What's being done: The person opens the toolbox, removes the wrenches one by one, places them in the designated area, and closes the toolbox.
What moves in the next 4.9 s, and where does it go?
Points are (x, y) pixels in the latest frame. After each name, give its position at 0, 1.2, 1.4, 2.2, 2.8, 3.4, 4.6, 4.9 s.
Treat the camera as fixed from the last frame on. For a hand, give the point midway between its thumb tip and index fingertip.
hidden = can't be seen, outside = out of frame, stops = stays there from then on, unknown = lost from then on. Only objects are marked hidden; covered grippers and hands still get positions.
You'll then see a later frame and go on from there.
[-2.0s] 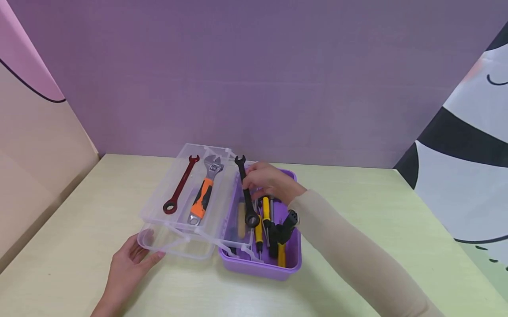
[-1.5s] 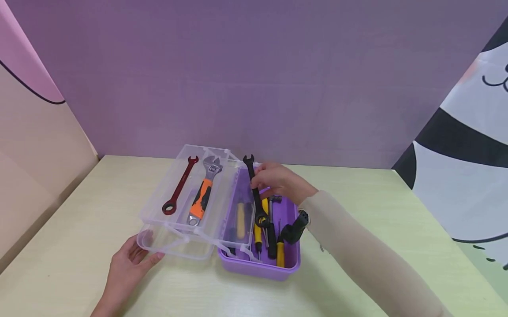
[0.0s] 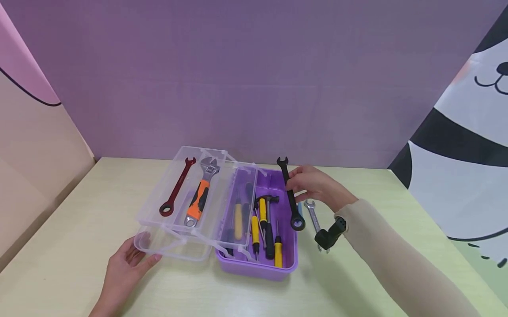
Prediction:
black combination wrench: (290, 193) (318, 209) (322, 212) (332, 222) (335, 227) stops
right hand: (293, 183) (319, 199) (323, 201) (333, 210) (337, 215) stops

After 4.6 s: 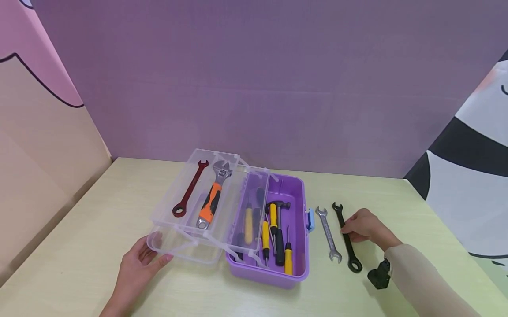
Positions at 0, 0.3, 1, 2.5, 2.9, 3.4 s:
right hand: (351, 227) (351, 227) (349, 221) (309, 185) (295, 181) (280, 178)

